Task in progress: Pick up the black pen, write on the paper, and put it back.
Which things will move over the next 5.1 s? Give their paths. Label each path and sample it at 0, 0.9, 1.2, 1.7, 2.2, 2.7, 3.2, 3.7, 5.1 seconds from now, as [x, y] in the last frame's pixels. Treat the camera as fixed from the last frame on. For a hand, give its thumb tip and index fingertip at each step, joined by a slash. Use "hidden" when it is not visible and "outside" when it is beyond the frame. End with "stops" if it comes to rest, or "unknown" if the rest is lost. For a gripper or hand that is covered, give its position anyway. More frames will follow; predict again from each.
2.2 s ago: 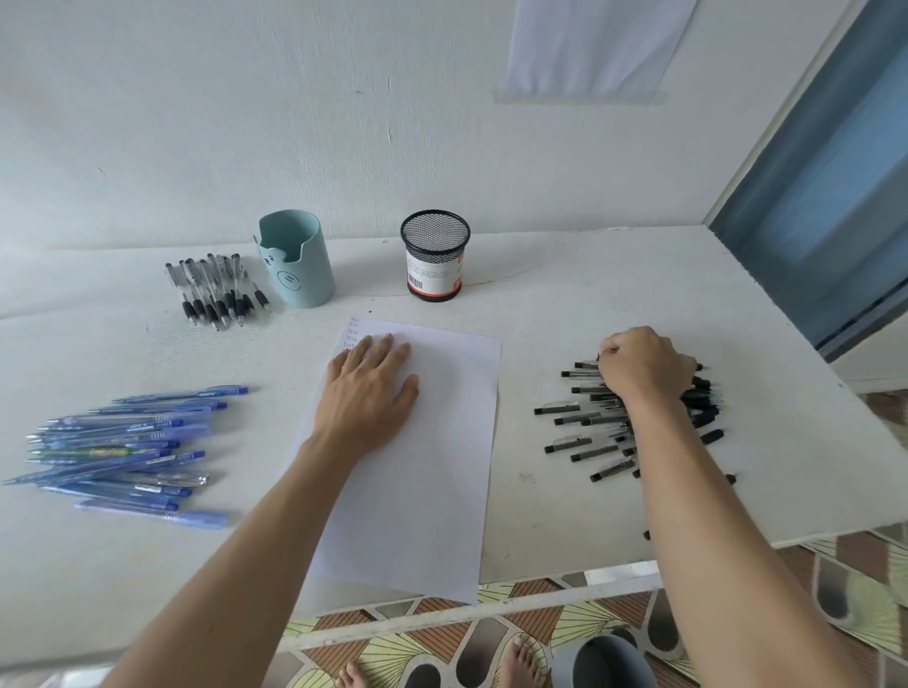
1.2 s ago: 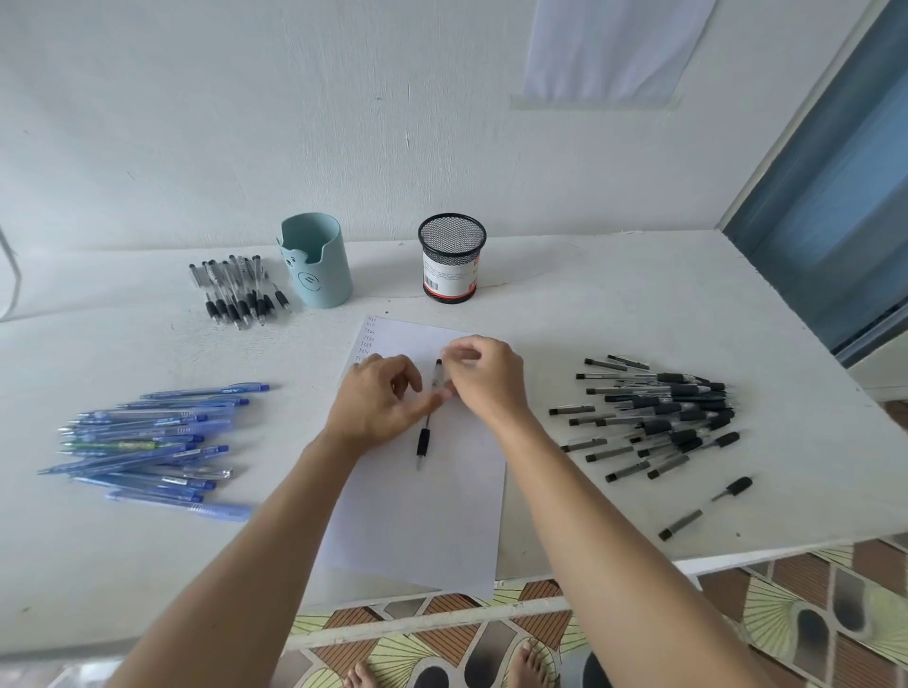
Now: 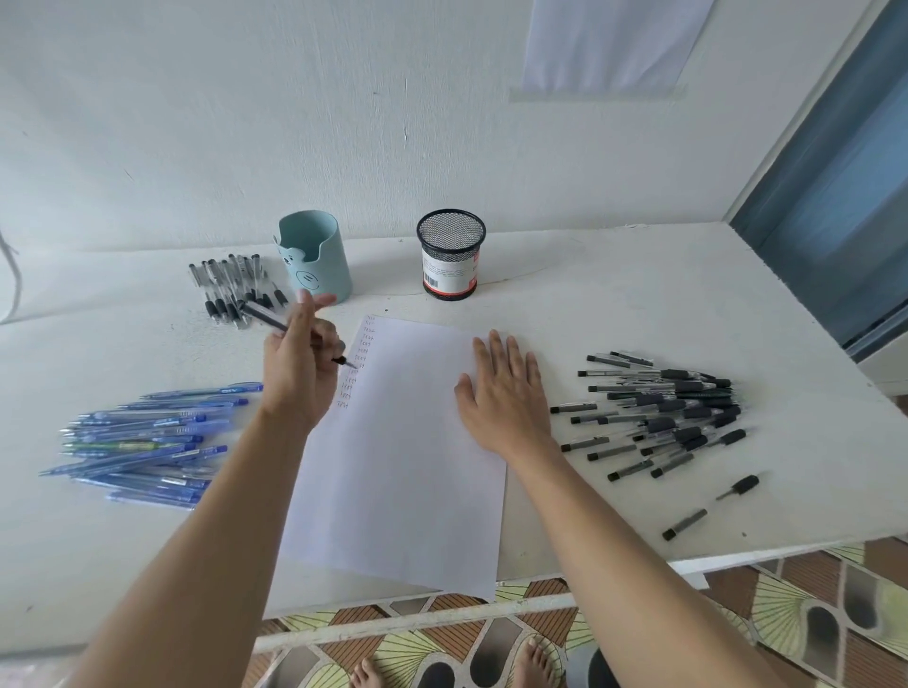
black pen with clear barrel: [295, 333] [286, 373] [287, 373] [291, 373] [295, 372] [287, 365] [260, 330] [229, 287] hidden
left hand: [289, 290]/[336, 304] [319, 386]/[295, 387] [319, 386]/[299, 385] [321, 390]/[298, 387] [326, 392]/[304, 391] [284, 321]/[294, 332] [256, 322]/[267, 327] [234, 292]/[238, 295] [412, 381]/[413, 350]
right hand: [468, 374]/[483, 335] [467, 376]/[483, 335] [468, 376]/[483, 335] [467, 376]/[483, 335] [467, 377]/[483, 336] [466, 377]/[482, 336] [467, 377]/[481, 338] [465, 376]/[482, 340] [631, 360]/[626, 360]

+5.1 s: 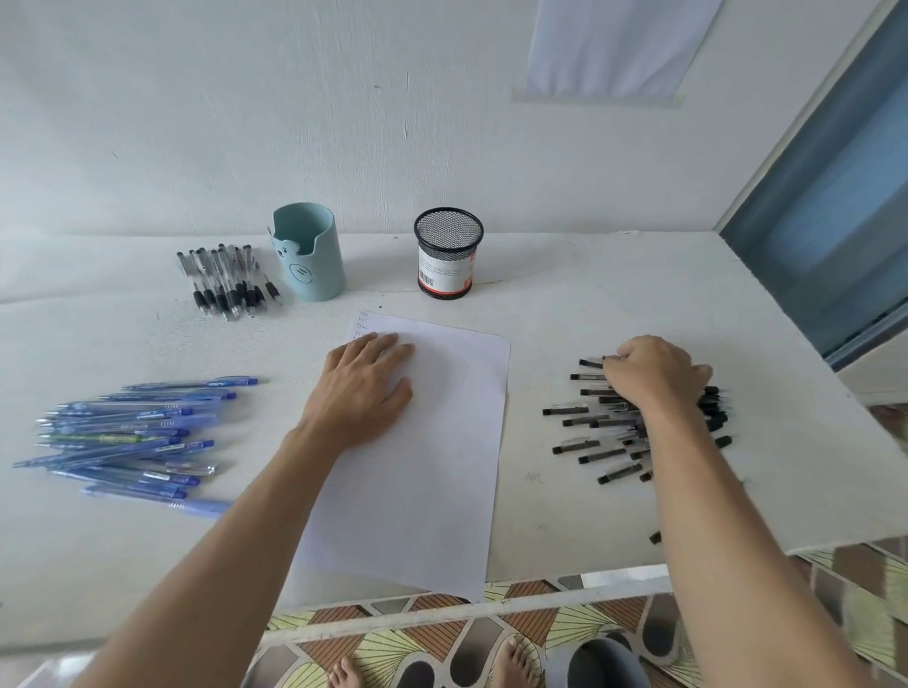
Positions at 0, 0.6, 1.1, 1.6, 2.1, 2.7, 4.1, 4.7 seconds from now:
black pen with clear barrel: [653, 369] [486, 366] [423, 415] [416, 411] [353, 334] [274, 326] [288, 358] [290, 362]
white sheet of paper: [411, 448] [411, 448] [411, 448] [411, 448] [405, 447] [403, 428] stops
left hand: [406, 380]/[406, 348] [393, 376]/[398, 343] [427, 395]/[378, 404] [417, 390]/[395, 398] [355, 304]/[373, 336] [263, 296]/[324, 314] [311, 383]/[293, 383] [316, 381]/[297, 381]
right hand: [623, 365]/[617, 365] [466, 319]/[469, 316] [463, 347]/[460, 362] [472, 371]/[472, 338] [446, 388]/[466, 335] [441, 380]/[461, 339] stops

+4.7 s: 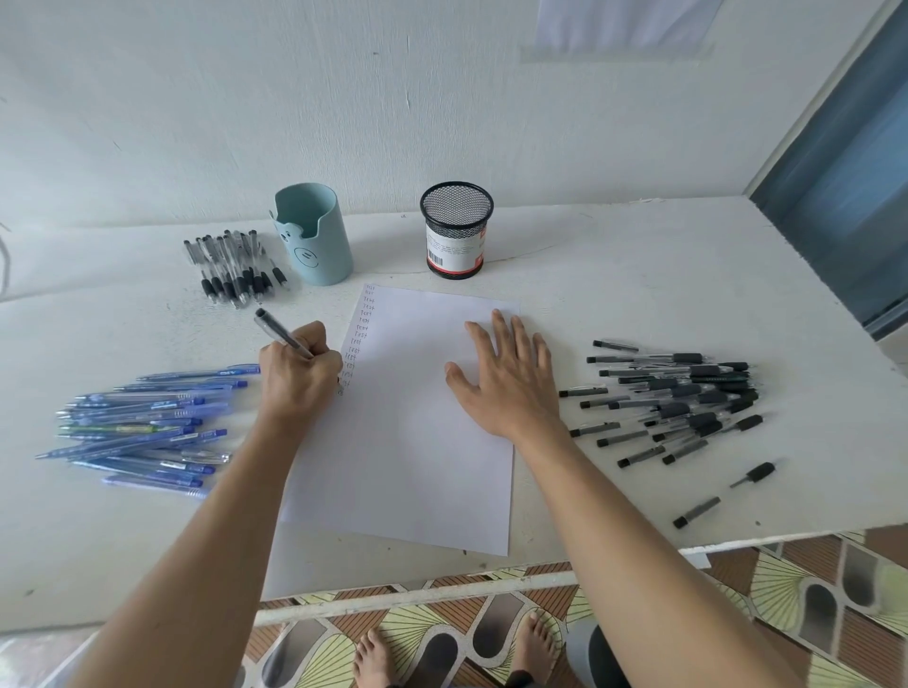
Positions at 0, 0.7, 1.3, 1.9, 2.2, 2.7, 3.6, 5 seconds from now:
black pen with clear barrel: [298, 349] [275, 335] [221, 260] hidden hidden hidden hidden hidden
black pen with clear barrel: [647, 352] [647, 352] [647, 352] [647, 352] [647, 352] [655, 346] [447, 391] [277, 338]
left hand: [326, 367]/[306, 368] [253, 296]/[277, 307] [235, 274]/[230, 277] [286, 288]/[286, 269] [428, 356]/[418, 325] [428, 358]/[416, 325] [388, 355]/[401, 344] [305, 302]/[318, 299]
right hand: [453, 363]/[475, 320] [454, 363]/[474, 320] [454, 363]/[473, 319] [453, 364]/[474, 320] [466, 356]/[471, 327] [614, 354]/[612, 332] [446, 338]/[447, 337] [480, 353]/[495, 314]

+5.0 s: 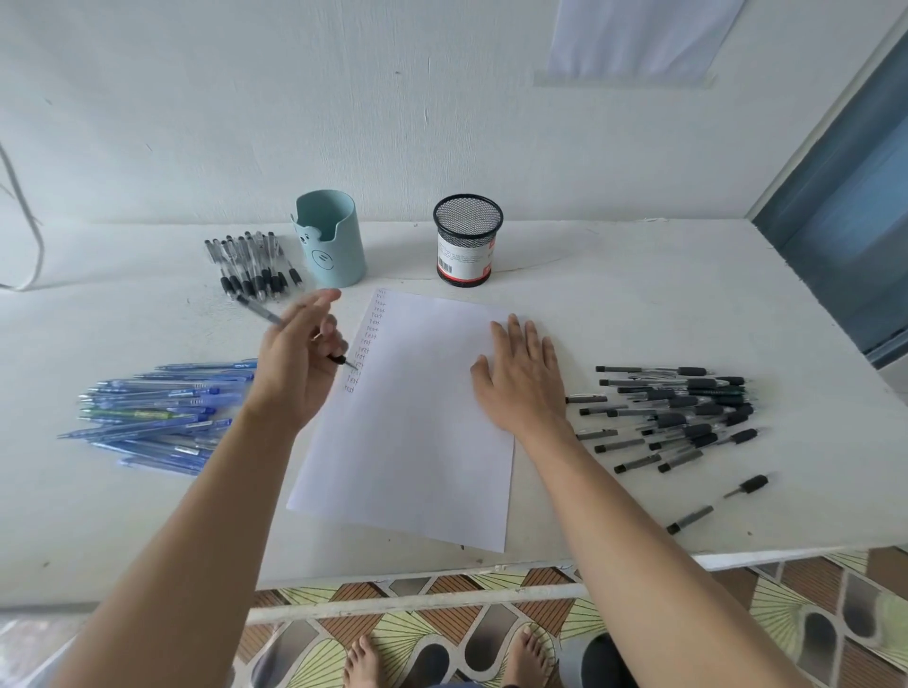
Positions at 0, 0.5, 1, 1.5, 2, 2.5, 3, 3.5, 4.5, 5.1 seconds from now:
black pen with clear barrel: [294, 332] [284, 367] [295, 364] [296, 366] [300, 366] [296, 348] [263, 288] [240, 264] hidden hidden
black pen with clear barrel: [655, 370] [655, 370] [655, 370] [655, 370] [655, 370] [655, 370] [655, 370] [655, 370] [655, 370] [615, 337]
left hand: [321, 300]/[334, 298] [329, 364]/[313, 374] [321, 380]/[303, 383] [321, 380]/[303, 383] [328, 381]/[308, 383] [285, 309]/[311, 320] [275, 286]/[271, 290] [255, 266]/[249, 278] [442, 362]/[429, 324] [443, 366]/[428, 330]
right hand: [485, 358]/[500, 321] [486, 359]/[501, 321] [486, 358]/[501, 320] [486, 358]/[500, 321] [486, 358]/[501, 320] [485, 358]/[500, 321] [485, 359]/[499, 322] [484, 358]/[499, 320] [567, 347]/[552, 345] [565, 333]/[567, 317]

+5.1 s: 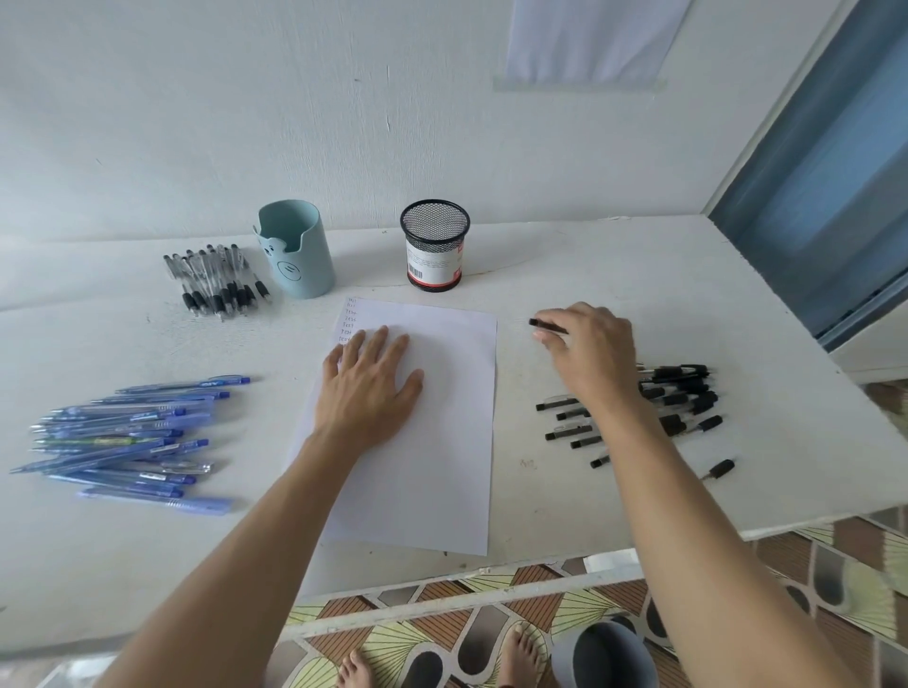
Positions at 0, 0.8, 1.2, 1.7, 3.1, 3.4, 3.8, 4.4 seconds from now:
black pen with clear barrel: [585, 335] [431, 407] [382, 351] [332, 338] [262, 369] [265, 370] [268, 372] [253, 357]
left hand: [417, 373]/[402, 337] [451, 384]/[398, 396] [375, 328]/[395, 336] [288, 278]/[338, 312] [296, 392]/[273, 393] [294, 392]/[274, 394] [299, 392]/[276, 393] [241, 319]/[253, 336]
right hand: [536, 333]/[538, 317] [475, 348]/[475, 327] [460, 365]/[477, 326] [452, 362]/[476, 324] stops

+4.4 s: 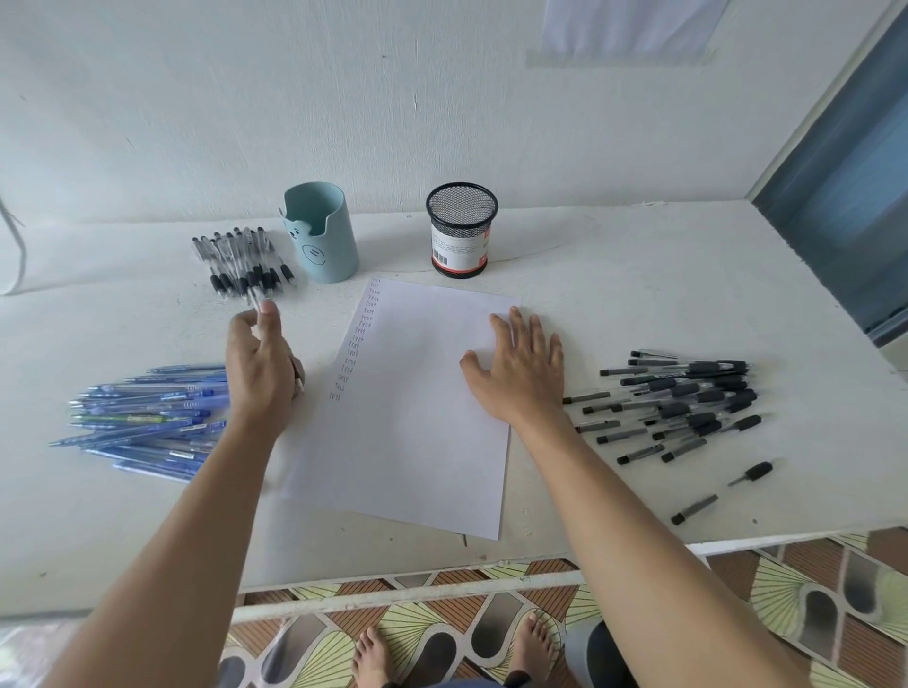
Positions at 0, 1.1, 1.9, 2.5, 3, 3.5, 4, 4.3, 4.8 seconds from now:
black pen with clear barrel: [278, 340] [229, 264] hidden hidden hidden hidden hidden hidden hidden
black pen with clear barrel: hidden hidden [686, 364] [687, 358] [653, 337] [473, 385] [458, 405] [448, 408] [355, 328]
left hand: [266, 303]/[278, 320] [236, 265]/[216, 274] [428, 359]/[414, 320] [424, 360]/[413, 326] [422, 356]/[412, 321] [395, 362]/[406, 334] [457, 374]/[409, 392] [455, 384]/[429, 393] [337, 287]/[356, 328]
right hand: [473, 351]/[498, 313] [472, 351]/[496, 319] [477, 351]/[495, 317] [651, 360]/[631, 340] [611, 331]/[606, 324] [446, 337]/[438, 327] [492, 341]/[482, 326] [493, 347]/[492, 315] [463, 357]/[492, 312]

